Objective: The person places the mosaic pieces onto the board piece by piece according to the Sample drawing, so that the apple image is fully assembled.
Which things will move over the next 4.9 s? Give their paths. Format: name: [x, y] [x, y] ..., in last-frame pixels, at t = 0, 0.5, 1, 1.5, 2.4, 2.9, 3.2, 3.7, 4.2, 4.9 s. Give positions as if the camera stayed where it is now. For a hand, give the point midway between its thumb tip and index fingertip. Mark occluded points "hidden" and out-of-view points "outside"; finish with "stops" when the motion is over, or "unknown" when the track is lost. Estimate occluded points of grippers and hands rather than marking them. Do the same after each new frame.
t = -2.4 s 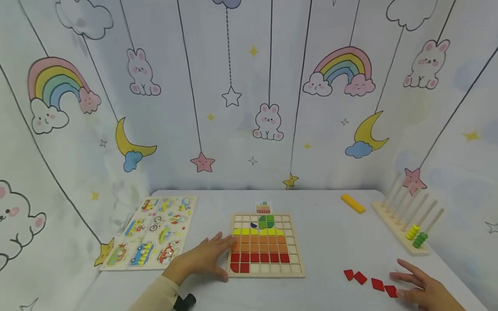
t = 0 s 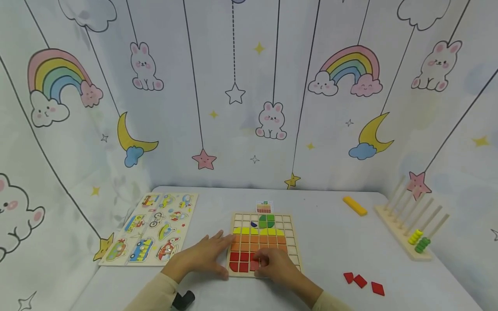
red square mosaic tile: [377, 289] [377, 289] [377, 289] [377, 289] [377, 289] [376, 291] [385, 284] [388, 270] [347, 243] [268, 265]
right hand: [254, 270] [253, 268] [252, 269] [287, 254] [386, 289] [376, 292] [380, 286] [383, 270] [349, 241] [268, 268]

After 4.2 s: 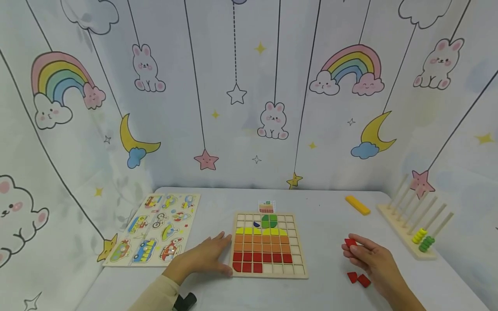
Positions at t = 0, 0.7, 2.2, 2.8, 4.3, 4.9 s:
red square mosaic tile: [350, 243] [271, 264] [268, 268] stops
red square mosaic tile: [364, 281] [364, 281] [364, 281] [364, 281] [373, 273] [363, 243]
right hand: [352, 241] [271, 268] [282, 270] [379, 273] [368, 274] [364, 241]

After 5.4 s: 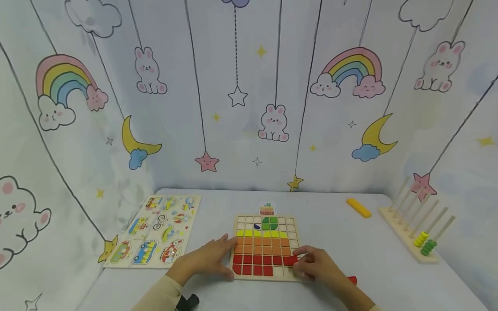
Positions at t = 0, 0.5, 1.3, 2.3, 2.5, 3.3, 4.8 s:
red square mosaic tile: [290, 261] [279, 269] stops
red quarter-circle mosaic tile: [352, 280] [352, 280] hidden [354, 282] [356, 273] hidden [318, 241]
right hand: [295, 260] [279, 272] [327, 269] [351, 285] [353, 277] [337, 250] [320, 240]

